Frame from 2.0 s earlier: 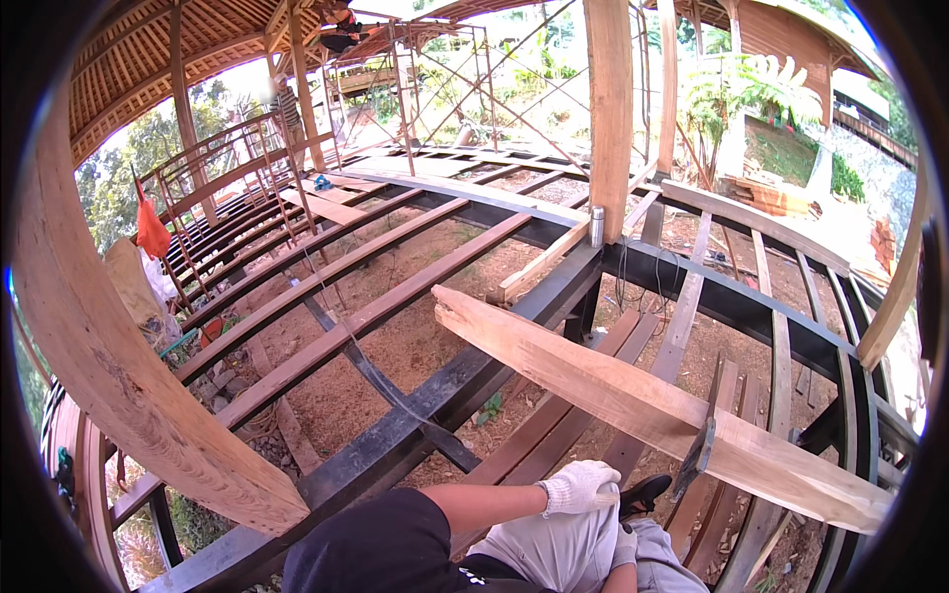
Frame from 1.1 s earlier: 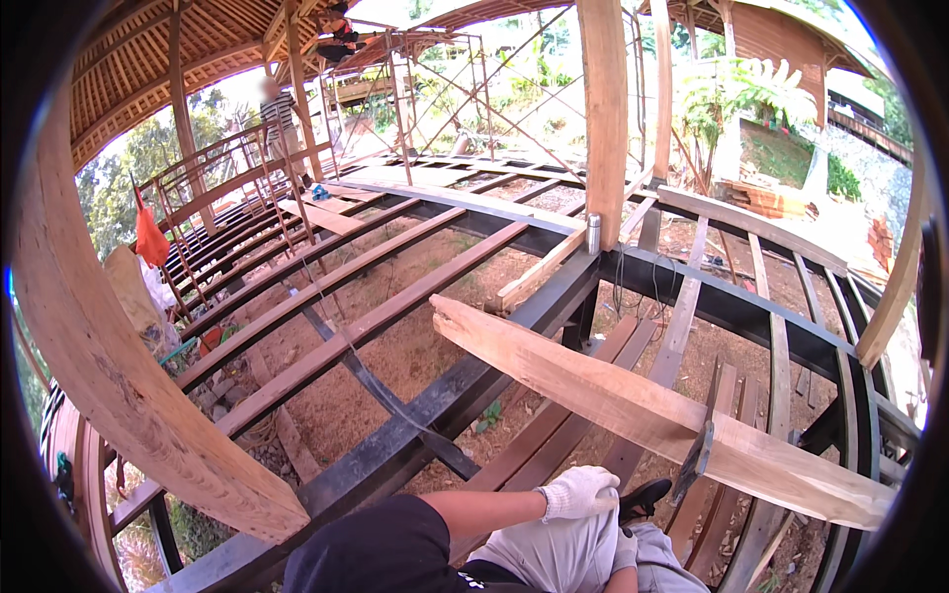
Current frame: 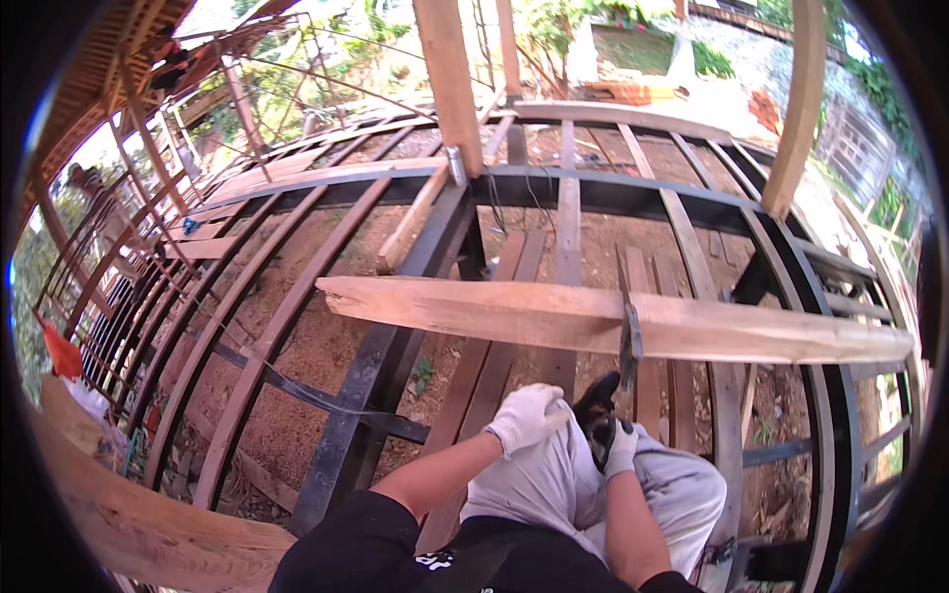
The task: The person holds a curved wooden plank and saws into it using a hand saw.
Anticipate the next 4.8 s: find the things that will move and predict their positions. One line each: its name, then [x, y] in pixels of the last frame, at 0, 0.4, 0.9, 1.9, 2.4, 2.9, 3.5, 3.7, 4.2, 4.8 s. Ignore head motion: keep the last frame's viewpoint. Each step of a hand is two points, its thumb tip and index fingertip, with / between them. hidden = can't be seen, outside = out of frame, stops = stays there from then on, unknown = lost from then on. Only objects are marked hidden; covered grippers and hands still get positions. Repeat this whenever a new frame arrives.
hand saw with dark handle: [630, 322] [630, 322] [607, 306] [615, 308] [622, 311] [620, 337] [618, 345] [619, 311] stops
left hand: [553, 414]/[545, 394] [554, 413]/[548, 393] [562, 328]/[557, 283] stops
right hand: [599, 415]/[596, 417] [611, 390]/[644, 364] [606, 348]/[625, 329] [615, 362]/[628, 348] [619, 379]/[633, 361] [617, 422]/[634, 402] [618, 428]/[636, 408] [617, 372]/[630, 354] [613, 382]/[628, 363] [614, 351]/[628, 332]

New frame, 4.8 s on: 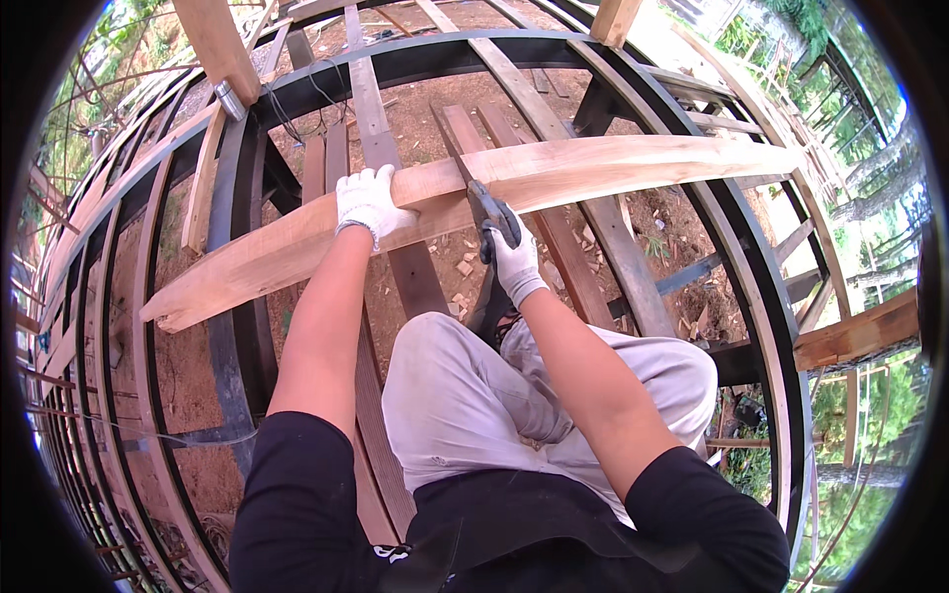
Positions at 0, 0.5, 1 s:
hand saw with dark handle: [474, 188] [479, 191] [520, 301]
left hand: [415, 217]/[389, 169] [413, 215]/[386, 175] [406, 230]/[379, 186]
right hand: [484, 228]/[493, 200] [482, 235]/[491, 211] [543, 369]/[546, 335]

